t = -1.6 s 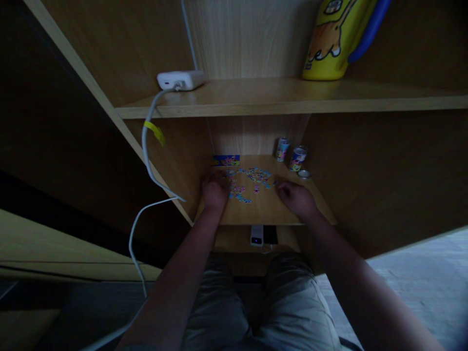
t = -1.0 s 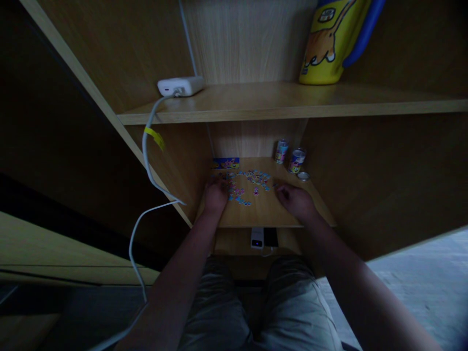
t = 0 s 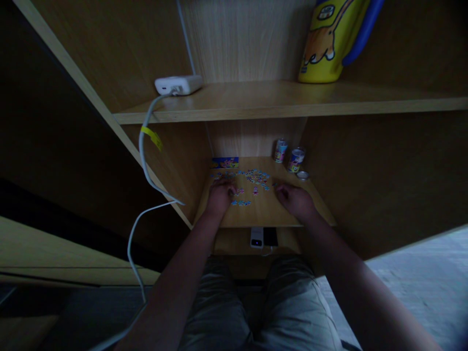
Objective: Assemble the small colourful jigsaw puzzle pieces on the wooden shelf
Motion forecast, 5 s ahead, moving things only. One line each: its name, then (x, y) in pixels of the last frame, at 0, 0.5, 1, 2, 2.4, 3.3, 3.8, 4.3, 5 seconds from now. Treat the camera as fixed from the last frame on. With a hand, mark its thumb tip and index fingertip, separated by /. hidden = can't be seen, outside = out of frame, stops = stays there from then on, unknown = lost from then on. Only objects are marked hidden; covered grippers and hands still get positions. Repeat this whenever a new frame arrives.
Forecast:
left hand: (230, 192)/(236, 195) (223, 190)/(230, 190) (230, 190)/(235, 193) (222, 184)/(226, 179) (217, 187)/(221, 179) (232, 188)/(232, 188) stops

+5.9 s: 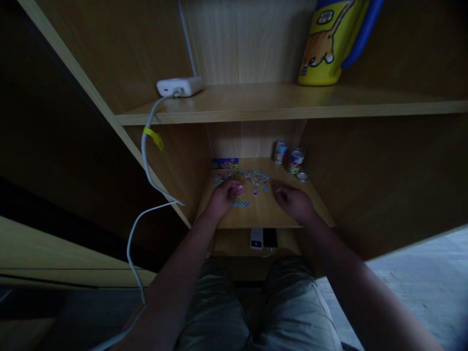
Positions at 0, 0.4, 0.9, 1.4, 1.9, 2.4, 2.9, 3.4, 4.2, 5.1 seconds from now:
small pink jigsaw piece: (241, 186) (241, 189) (252, 195) (255, 196) (257, 196) (260, 196) (262, 193) (260, 192) (258, 193) hidden
left hand: (239, 188)/(241, 185) (238, 188)/(241, 190) (250, 197)/(254, 189) (249, 198)/(254, 195) (250, 201)/(259, 197) (251, 202)/(261, 196) (252, 202)/(260, 198) stops
right hand: (277, 194)/(276, 195) (273, 199)/(270, 200) (254, 201)/(253, 196) (258, 198)/(258, 200) (263, 198)/(266, 201) (260, 196)/(261, 199) (262, 192)/(262, 192) (261, 194)/(259, 193) (259, 196)/(257, 195) (258, 199)/(255, 200)

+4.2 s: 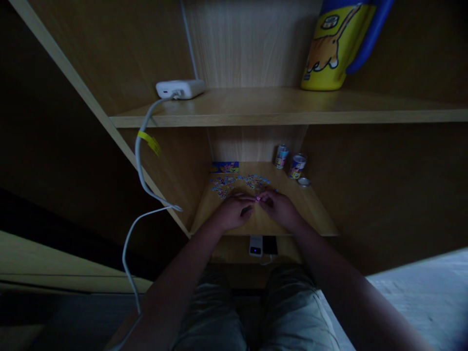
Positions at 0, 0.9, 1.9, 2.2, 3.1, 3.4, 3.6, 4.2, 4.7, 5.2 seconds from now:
pink patterned jigsaw piece: hidden hidden (240, 198) (240, 198) (244, 201) (248, 203) (251, 202) (250, 201) (252, 200) hidden
left hand: (253, 210)/(261, 206) (252, 210)/(261, 207) (230, 195)/(236, 191) (230, 197)/(237, 197) (240, 202)/(246, 206) (243, 207)/(252, 212) (243, 206)/(255, 209) (243, 204)/(252, 206) (243, 205)/(251, 207) (244, 208)/(257, 211)

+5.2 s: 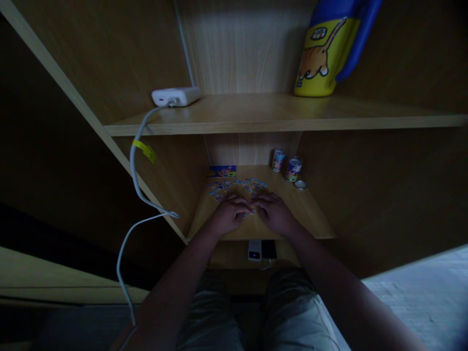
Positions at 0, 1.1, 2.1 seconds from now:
right hand: (258, 207)/(250, 206) (255, 211)/(252, 209) (258, 204)/(253, 192)

